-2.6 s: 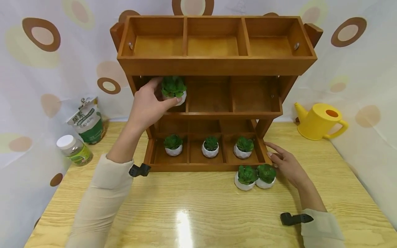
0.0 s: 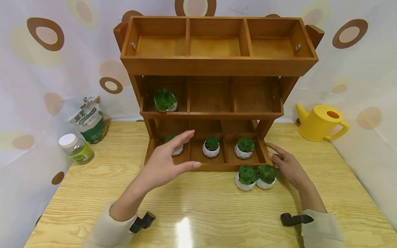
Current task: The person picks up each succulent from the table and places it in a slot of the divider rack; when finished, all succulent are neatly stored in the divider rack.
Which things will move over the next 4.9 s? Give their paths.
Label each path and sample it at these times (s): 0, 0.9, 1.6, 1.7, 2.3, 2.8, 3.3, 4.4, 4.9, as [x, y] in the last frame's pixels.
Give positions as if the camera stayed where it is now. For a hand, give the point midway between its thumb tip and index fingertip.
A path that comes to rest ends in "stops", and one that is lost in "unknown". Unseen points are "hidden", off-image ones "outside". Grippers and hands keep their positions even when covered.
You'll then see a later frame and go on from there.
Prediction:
green succulent in white pot: [246, 178] [246, 178] [246, 178] [247, 178] [247, 179] [249, 182] [249, 184] [231, 166] [225, 155]
left hand: [201, 146] [232, 172] [244, 173] [245, 173] [248, 175] [252, 179] [252, 181] [234, 163] [228, 153]

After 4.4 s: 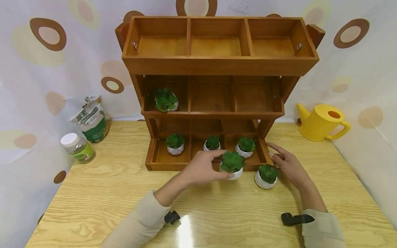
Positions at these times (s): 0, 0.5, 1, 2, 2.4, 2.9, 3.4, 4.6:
green succulent in white pot: [232, 165] [226, 154] [219, 136] [215, 93] [217, 94] [218, 96] [218, 97] [215, 101]
left hand: [235, 163] [228, 153] [222, 136] [219, 94] [223, 95] [223, 97] [222, 98] [225, 122]

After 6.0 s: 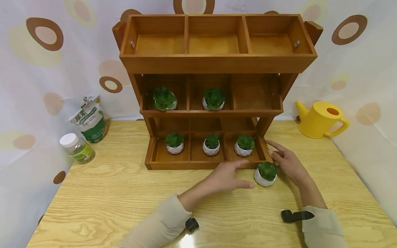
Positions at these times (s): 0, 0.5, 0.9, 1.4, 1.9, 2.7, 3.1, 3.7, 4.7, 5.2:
green succulent in white pot: [266, 174] [266, 174] [267, 175] [269, 176] [271, 177] [265, 169] [262, 158] [256, 138] [264, 100] [265, 93]
left hand: [254, 170] [263, 169] [266, 171] [271, 173] [274, 174] [269, 166] [265, 158] [260, 139] [265, 99] [268, 94]

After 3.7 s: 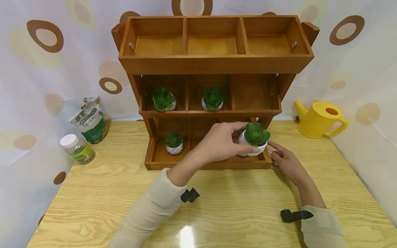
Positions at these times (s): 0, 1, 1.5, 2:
green succulent in white pot: [254, 138] [262, 100] [264, 93] [263, 95]
left hand: [258, 139] [263, 99] [266, 94] [264, 98]

